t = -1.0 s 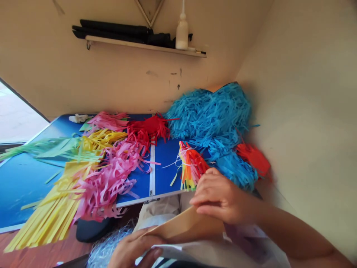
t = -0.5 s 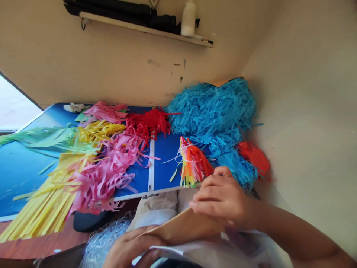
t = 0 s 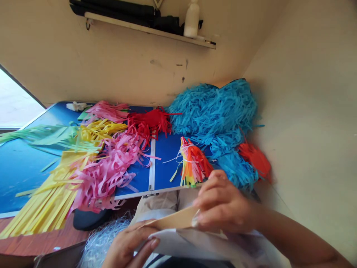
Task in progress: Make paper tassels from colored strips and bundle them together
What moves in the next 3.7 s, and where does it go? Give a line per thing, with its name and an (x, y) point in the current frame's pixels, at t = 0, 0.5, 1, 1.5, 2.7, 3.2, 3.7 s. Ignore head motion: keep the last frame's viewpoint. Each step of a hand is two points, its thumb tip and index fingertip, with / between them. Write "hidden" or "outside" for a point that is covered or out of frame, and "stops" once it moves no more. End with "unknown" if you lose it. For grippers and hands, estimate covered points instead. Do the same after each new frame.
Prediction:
tan paper sheet: (177, 220) (180, 178) (184, 178) (186, 176) (183, 191) (153, 145) (141, 137)
white printed tassel kit packet: (198, 246) (190, 203) (191, 202) (193, 200) (192, 223) (160, 222) (131, 221)
left hand: (159, 240)/(162, 236) (159, 212)/(160, 210) (163, 213)/(164, 212) (165, 214)/(165, 211) (155, 220)/(157, 217) unknown
right hand: (207, 217)/(201, 221) (167, 215)/(168, 217) (171, 211)/(170, 214) (173, 209)/(171, 212) (193, 174)/(193, 176) (175, 116)/(173, 121) (180, 184)/(167, 194)

